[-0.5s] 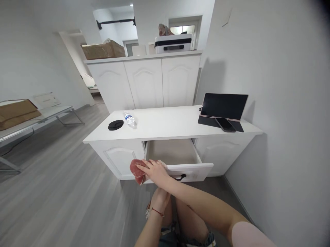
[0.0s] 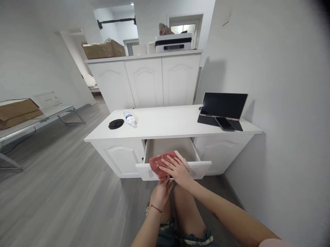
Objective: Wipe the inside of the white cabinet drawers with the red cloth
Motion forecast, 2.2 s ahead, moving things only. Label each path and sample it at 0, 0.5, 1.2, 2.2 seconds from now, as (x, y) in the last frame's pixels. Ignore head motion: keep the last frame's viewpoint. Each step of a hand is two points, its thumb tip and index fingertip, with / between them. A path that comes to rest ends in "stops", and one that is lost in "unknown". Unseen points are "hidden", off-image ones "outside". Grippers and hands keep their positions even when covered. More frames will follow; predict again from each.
red patterned cloth: (166, 165) (192, 162) (199, 170) (155, 173)
left hand: (170, 176)/(166, 175) (169, 175)/(167, 177) (170, 171)/(167, 175) (158, 188)/(153, 187)
right hand: (167, 172)/(159, 167) (197, 171)/(186, 167) (196, 175)/(200, 167) (158, 173)/(156, 173)

